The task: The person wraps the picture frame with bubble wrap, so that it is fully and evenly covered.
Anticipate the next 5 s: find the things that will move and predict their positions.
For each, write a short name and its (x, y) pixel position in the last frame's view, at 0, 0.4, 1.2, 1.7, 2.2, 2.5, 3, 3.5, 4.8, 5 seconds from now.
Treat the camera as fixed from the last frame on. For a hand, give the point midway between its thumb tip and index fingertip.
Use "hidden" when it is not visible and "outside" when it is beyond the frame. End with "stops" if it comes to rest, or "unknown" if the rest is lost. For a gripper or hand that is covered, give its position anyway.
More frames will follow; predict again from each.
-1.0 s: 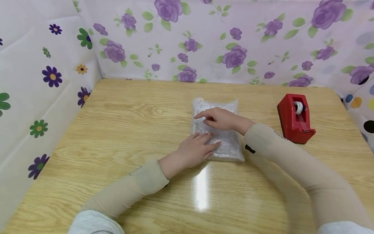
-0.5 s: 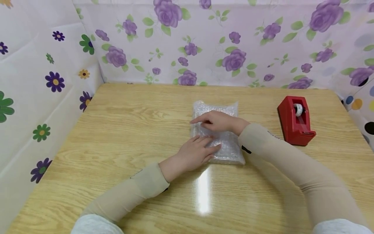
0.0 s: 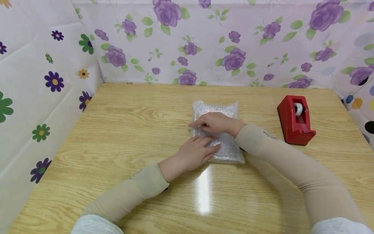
right hand: (192, 126) (192, 121) (198, 120) (203, 127) (200, 134) stops

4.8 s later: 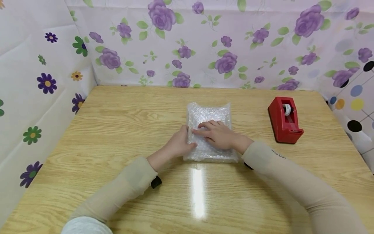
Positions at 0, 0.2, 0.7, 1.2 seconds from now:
left hand: (190, 135) (190, 135) (192, 133) (198, 132)
right hand: (196, 133) (197, 133) (197, 130) (207, 127)

